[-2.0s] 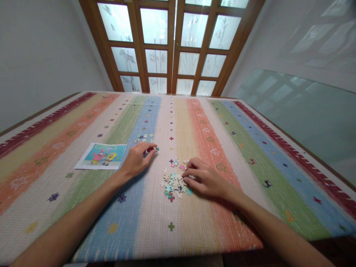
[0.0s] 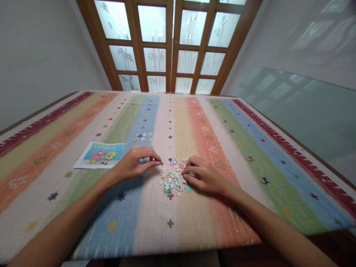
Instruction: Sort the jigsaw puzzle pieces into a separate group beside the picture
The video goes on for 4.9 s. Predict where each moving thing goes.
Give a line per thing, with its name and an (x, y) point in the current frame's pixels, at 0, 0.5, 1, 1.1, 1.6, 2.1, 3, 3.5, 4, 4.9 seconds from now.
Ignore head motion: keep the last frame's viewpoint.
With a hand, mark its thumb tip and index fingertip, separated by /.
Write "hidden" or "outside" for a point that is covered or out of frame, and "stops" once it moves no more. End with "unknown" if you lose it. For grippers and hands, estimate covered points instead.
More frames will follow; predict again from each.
pale green jigsaw piece: (162, 164) (132, 154) stops
turquoise jigsaw piece: (188, 189) (188, 189) (188, 189) (188, 189) (188, 189) (188, 189) (182, 183) (150, 155) (141, 154) hidden
left hand: (160, 163)/(160, 165) (131, 155)/(129, 158) (132, 156)/(132, 153) (132, 155)/(133, 152) (133, 154)/(133, 151) (134, 151)/(133, 150) (178, 182)/(180, 182) (148, 153)/(145, 157) (141, 153)/(139, 156) (161, 173)/(162, 172)
right hand: (185, 175)/(183, 178) (186, 175)/(184, 178) (187, 174)/(186, 178) (188, 174)/(187, 178) (197, 188)/(197, 192) (193, 192)/(192, 191) (184, 185)/(185, 184) (184, 175)/(183, 178) (186, 171)/(185, 175) (175, 194)/(169, 185)

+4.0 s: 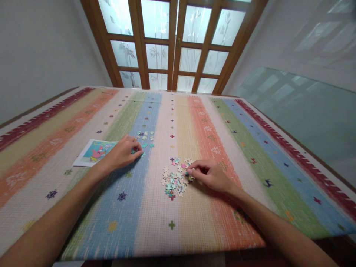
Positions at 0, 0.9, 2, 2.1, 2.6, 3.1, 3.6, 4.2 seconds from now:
left hand: (142, 152)/(140, 154) (163, 173)/(164, 171) (162, 174)/(165, 177) (164, 173)/(166, 176) (170, 172)/(172, 172) (171, 171)/(171, 172) (168, 169)/(173, 171) (172, 174)/(178, 174)
right hand: (188, 172)/(187, 176) (177, 195)/(171, 186) (183, 185)/(179, 182) (184, 184)/(180, 182) (186, 179)/(184, 181) (189, 174)/(184, 178) (189, 172)/(185, 171) (185, 177)/(182, 173)

